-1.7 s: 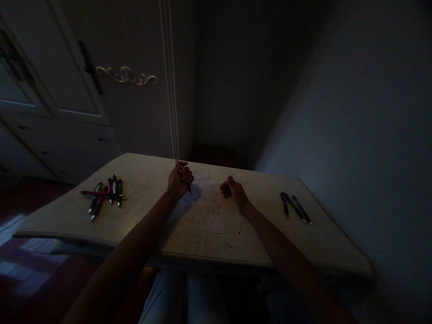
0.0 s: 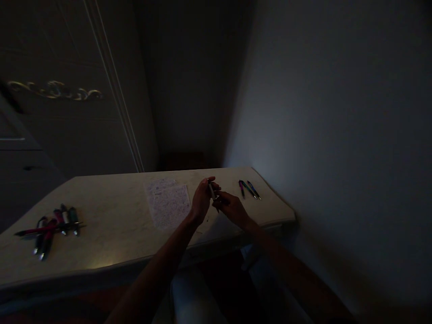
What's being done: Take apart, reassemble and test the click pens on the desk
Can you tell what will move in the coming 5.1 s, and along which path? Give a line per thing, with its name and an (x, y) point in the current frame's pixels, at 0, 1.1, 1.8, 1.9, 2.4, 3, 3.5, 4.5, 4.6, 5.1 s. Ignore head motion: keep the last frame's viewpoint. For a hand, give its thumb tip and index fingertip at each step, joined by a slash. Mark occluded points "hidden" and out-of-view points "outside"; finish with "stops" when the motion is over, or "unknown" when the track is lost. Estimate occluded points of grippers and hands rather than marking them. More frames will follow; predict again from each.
white and black click pen: (214, 195) (207, 217) (181, 238) (191, 226) (186, 191) (179, 187) (179, 187) (193, 201) (194, 207) (194, 205)
left hand: (206, 178)/(212, 178) (197, 199)/(208, 204) (173, 219)/(185, 224) (160, 214)/(173, 218) (163, 225)/(164, 218) stops
right hand: (213, 202)/(212, 197) (209, 231)/(205, 229) (180, 252)/(182, 251) (183, 244)/(189, 240) (174, 195)/(178, 196) (174, 193)/(174, 196) (174, 193)/(175, 196) (187, 210)/(189, 212) (187, 215)/(188, 217) (185, 217)/(186, 217)

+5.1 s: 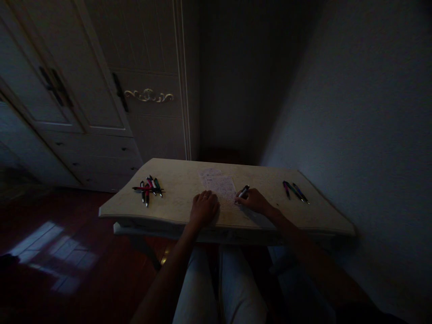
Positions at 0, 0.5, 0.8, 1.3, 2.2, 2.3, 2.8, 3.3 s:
white and black click pen: (242, 193) (234, 190) (230, 192) (228, 183) (226, 173) (225, 179) (225, 177) (261, 183)
right hand: (235, 200)/(234, 201) (229, 196)/(228, 196) (227, 195)/(225, 195) (223, 192)/(221, 193) (220, 180)/(219, 183) (221, 180)/(219, 182) (221, 178)/(220, 181) (253, 184)/(255, 188)

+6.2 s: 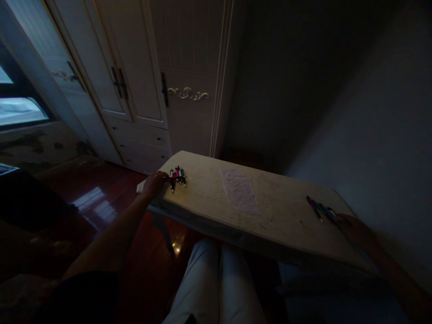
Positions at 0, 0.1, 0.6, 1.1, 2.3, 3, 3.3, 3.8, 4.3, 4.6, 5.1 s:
pink and black click pen: hidden (171, 177) (195, 161) (230, 176) (229, 173) (233, 179) (234, 179) (232, 177) stops
right hand: (335, 217)/(334, 220) (335, 217)/(334, 221) (341, 218)/(339, 222) (289, 195)/(287, 194) (237, 183)/(234, 182) (237, 183)/(237, 190) (237, 183)/(237, 189) (239, 183)/(236, 188) (238, 184)/(236, 189) (238, 184)/(235, 189) (239, 182)/(237, 186)

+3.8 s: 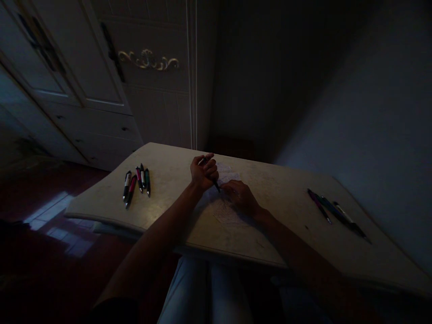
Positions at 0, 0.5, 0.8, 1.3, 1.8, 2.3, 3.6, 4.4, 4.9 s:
pink and black click pen: (213, 179) (214, 180) (212, 179) (210, 177) (222, 179) (231, 179) (251, 182) (267, 180) (240, 181)
scribbled paper sheet with torn corner: (229, 195) (229, 195) (229, 195) (229, 195) (229, 195) (229, 195) (228, 197) (233, 182) (222, 178)
left hand: (205, 155)/(209, 156) (205, 157)/(205, 159) (201, 155)/(203, 158) (202, 155)/(202, 158) (215, 155)/(219, 157) (219, 152)/(224, 153) (217, 177)/(221, 173) (217, 160)/(213, 158) (219, 158)/(219, 158)
right hand: (223, 187)/(221, 193) (223, 188)/(221, 194) (222, 188)/(220, 195) (225, 185)/(222, 189) (224, 186)/(221, 185) (228, 182)/(228, 180) (243, 172)/(239, 174) (249, 167)/(241, 170) (229, 181)/(229, 171)

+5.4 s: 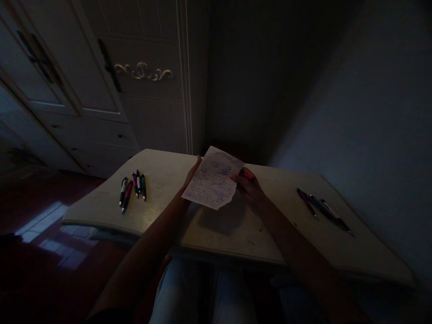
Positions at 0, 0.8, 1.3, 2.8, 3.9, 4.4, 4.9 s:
scribbled paper sheet with torn corner: (214, 178) (225, 186) (241, 190) (238, 205) hidden hidden hidden
scribbled paper sheet: (205, 198) (205, 198) (208, 191) (232, 176) (237, 199) (238, 209) (230, 213)
right hand: (231, 177)/(234, 170) (239, 174)/(240, 169) (248, 173)/(248, 172) (247, 172)/(246, 172) (241, 176)/(244, 178) (242, 173)/(243, 176) (247, 172)/(248, 174)

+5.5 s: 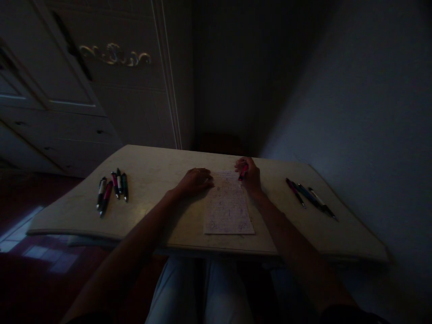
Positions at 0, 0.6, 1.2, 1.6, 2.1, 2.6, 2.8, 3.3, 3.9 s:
pink and black click pen: (244, 171) (229, 183) (228, 176) stops
right hand: (237, 161)/(236, 162) (213, 187)/(213, 184) (215, 184)/(216, 186) (215, 187)/(215, 189) (215, 187)/(215, 189) (215, 190)/(215, 192) (216, 189)/(216, 190) (215, 191)/(216, 193) (217, 193)/(216, 194)

